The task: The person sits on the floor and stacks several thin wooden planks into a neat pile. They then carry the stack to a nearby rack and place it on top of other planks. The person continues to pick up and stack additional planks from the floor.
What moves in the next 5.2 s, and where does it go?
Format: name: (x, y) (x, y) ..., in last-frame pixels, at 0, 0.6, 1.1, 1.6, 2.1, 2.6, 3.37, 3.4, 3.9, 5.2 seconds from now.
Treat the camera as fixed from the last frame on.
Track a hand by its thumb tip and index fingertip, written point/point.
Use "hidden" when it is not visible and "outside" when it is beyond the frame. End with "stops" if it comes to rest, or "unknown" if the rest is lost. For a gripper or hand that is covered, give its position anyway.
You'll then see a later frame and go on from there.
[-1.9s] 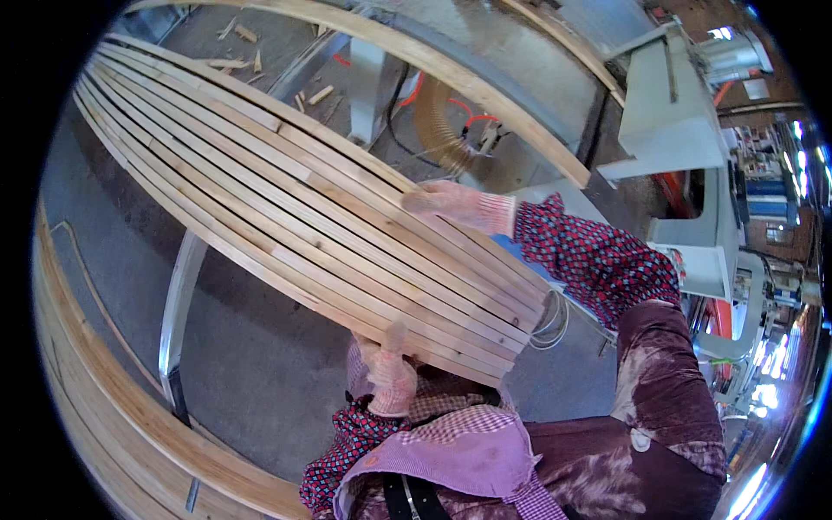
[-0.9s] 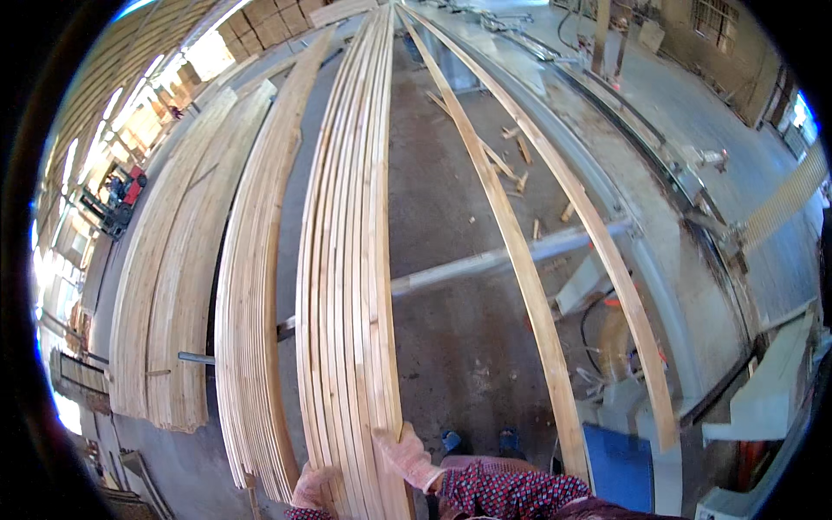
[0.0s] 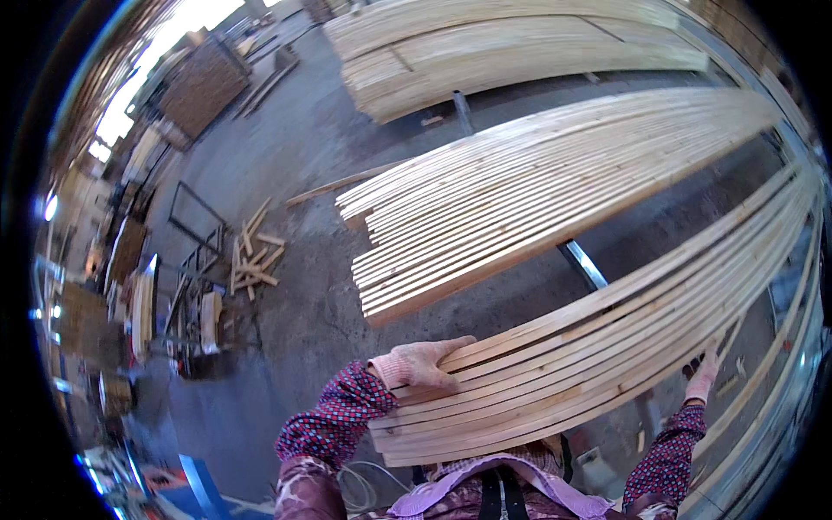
bundle of long wooden planks: (637, 331) (713, 281) (722, 235) (738, 217) (742, 217) (740, 218) (736, 224) (736, 225) (729, 217) (656, 258)
left hand: (461, 388)/(473, 340) (622, 293)/(613, 271) (629, 272)/(629, 265) (618, 259)/(618, 258) (622, 277)/(623, 268) (574, 281)/(578, 276) (564, 317)/(569, 298) (556, 318)/(562, 300) (512, 319)/(522, 309) (519, 295)/(514, 262)
right hand: (717, 342)/(712, 338) (720, 320)/(708, 316) (707, 289)/(695, 296) (710, 271)/(699, 279) (716, 271)/(704, 281) (694, 287)/(683, 298) (672, 308)/(662, 320) (663, 312)/(655, 323) (686, 292)/(671, 301) (701, 263)/(689, 270)

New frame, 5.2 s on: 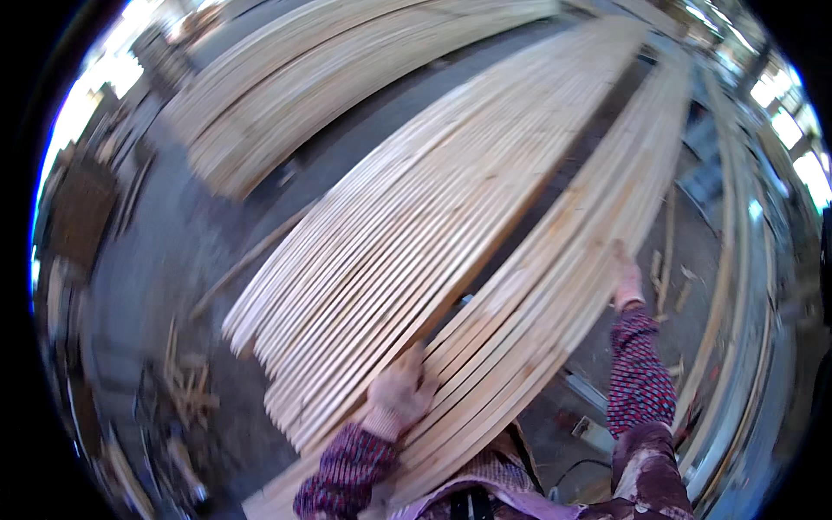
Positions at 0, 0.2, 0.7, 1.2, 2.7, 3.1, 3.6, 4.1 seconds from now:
bundle of long wooden planks: (572, 266) (535, 309) (458, 388) (381, 452) (740, 305) stops
left hand: (436, 377)/(417, 342) (439, 385)/(412, 351) (347, 490)/(313, 461) (281, 515)/(263, 488) (205, 223)/(211, 221) (229, 191)/(232, 192) (327, 64)/(328, 65) (369, 53)/(367, 57)
right hand: (623, 242)/(611, 247) (633, 241)/(622, 240) (602, 257)/(614, 258) (477, 407)/(523, 400) (338, 332)/(362, 357) (347, 105)/(366, 106) (368, 70)/(378, 82) (461, 23)/(466, 33)

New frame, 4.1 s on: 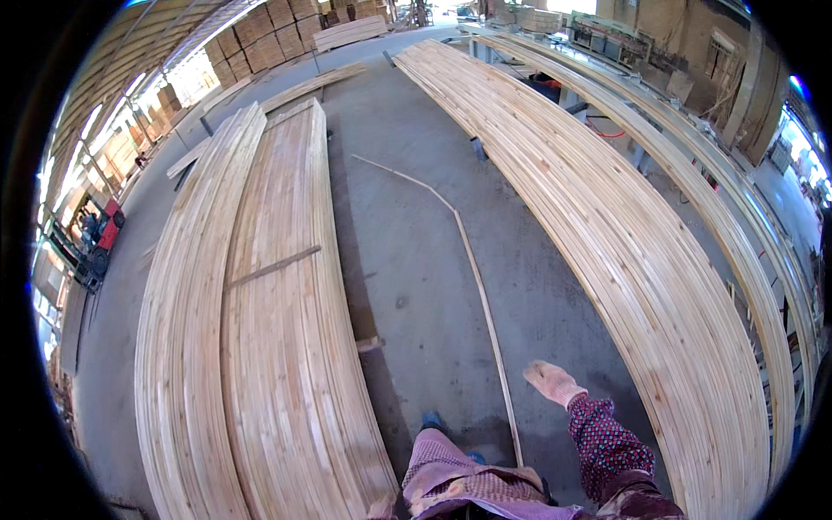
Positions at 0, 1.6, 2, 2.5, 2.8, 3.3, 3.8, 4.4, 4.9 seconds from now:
bundle of long wooden planks: (676, 169) (676, 169) (676, 169) (517, 48) (515, 54) (514, 56) (501, 63) (483, 55) (476, 52)
left hand: (393, 498)/(389, 496) (367, 110)/(367, 111) (424, 56)/(426, 58) (489, 50)/(492, 54) (500, 49)/(506, 53) (505, 47)/(510, 52) (495, 60)/(496, 60) (476, 54)/(478, 55) (470, 51)/(471, 55)
right hand: (525, 372)/(531, 367) (446, 86)/(450, 93) (489, 60)/(487, 64) (514, 47)/(523, 51) (531, 50)/(540, 53) (532, 53)/(541, 58) (528, 69)/(530, 73) (501, 54)/(510, 60) (489, 49)/(499, 56)

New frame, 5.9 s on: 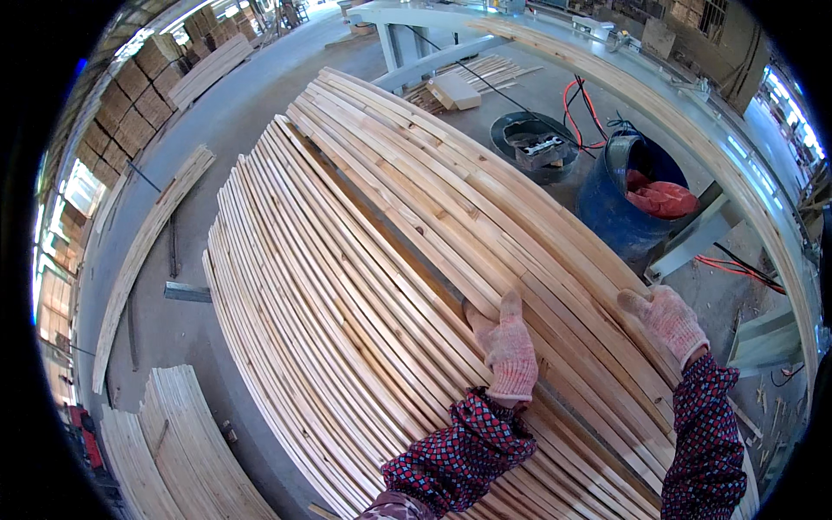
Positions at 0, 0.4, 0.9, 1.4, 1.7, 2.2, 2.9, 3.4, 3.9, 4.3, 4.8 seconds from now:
bundle of long wooden planks: (546, 279) (529, 304) hidden hidden hidden hidden hidden hidden hidden hidden hidden
left hand: (512, 292)/(471, 300) (602, 428)/(609, 382) (561, 432)/(582, 408) outside outside outside outside outside outside outside outside
right hand: (621, 297)/(648, 306) (600, 302)/(625, 311) (583, 487)/(612, 456) outside outside unknown

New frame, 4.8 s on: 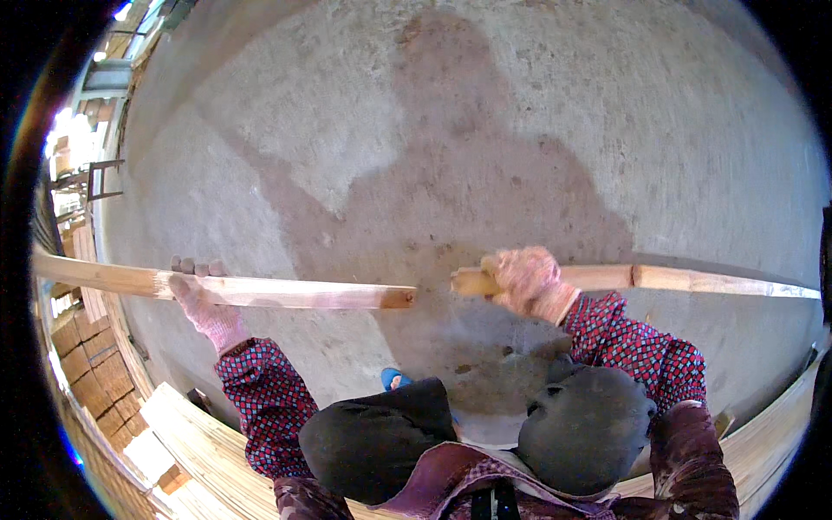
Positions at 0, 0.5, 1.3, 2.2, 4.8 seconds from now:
long cracked wooden strip: (695, 281) (689, 254) (689, 254) (689, 254) (714, 263)
broken wooden slat with notched end: (273, 292) (367, 299) (392, 288) (462, 281) (496, 114)
left hand: (172, 285)/(176, 265) (280, 289)/(292, 284) (289, 282)/(276, 299) (288, 313)/(282, 320) (476, 170)/(486, 112)
right hand: (488, 298)/(492, 268) (475, 314)/(476, 294) (518, 305)/(513, 283) (563, 302)/(558, 284) (630, 258)/(639, 237)

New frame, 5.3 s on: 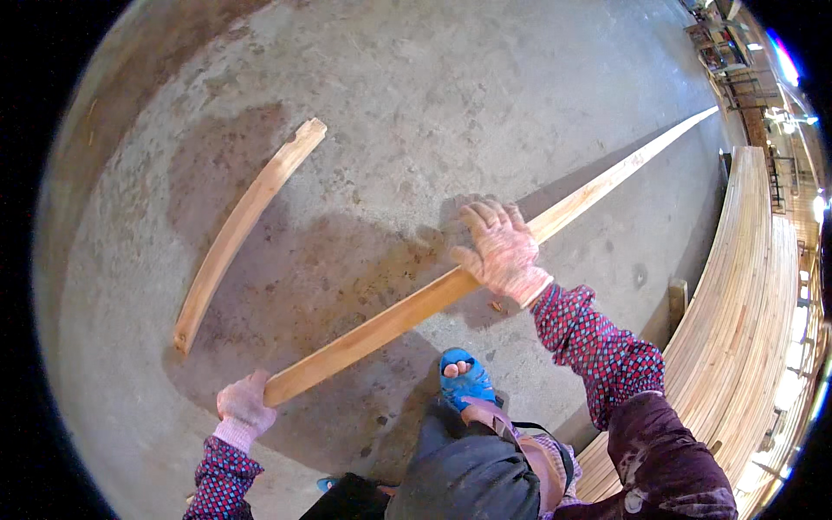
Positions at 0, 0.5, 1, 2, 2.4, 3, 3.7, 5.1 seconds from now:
long cracked wooden strip: (546, 225) (520, 235) (576, 223) (548, 233) (530, 272) (507, 275) (561, 250) (497, 286)
broken wooden slat: hidden hidden hidden hidden hidden hidden (282, 397) (347, 378)
left hand: (274, 405)/(266, 385) (296, 460)/(274, 427) (285, 400)/(277, 379) (227, 302)/(192, 262) (313, 403)/(314, 377) (207, 422)/(220, 410) (207, 445)/(215, 431) (206, 416)/(208, 400)
right hand: (445, 257)/(454, 216) (463, 249)/(468, 206) (525, 261)/(514, 231) (350, 346)/(349, 339) (350, 347)/(348, 347) (375, 361)/(361, 313) (429, 331)/(426, 315) (478, 295)/(468, 255)

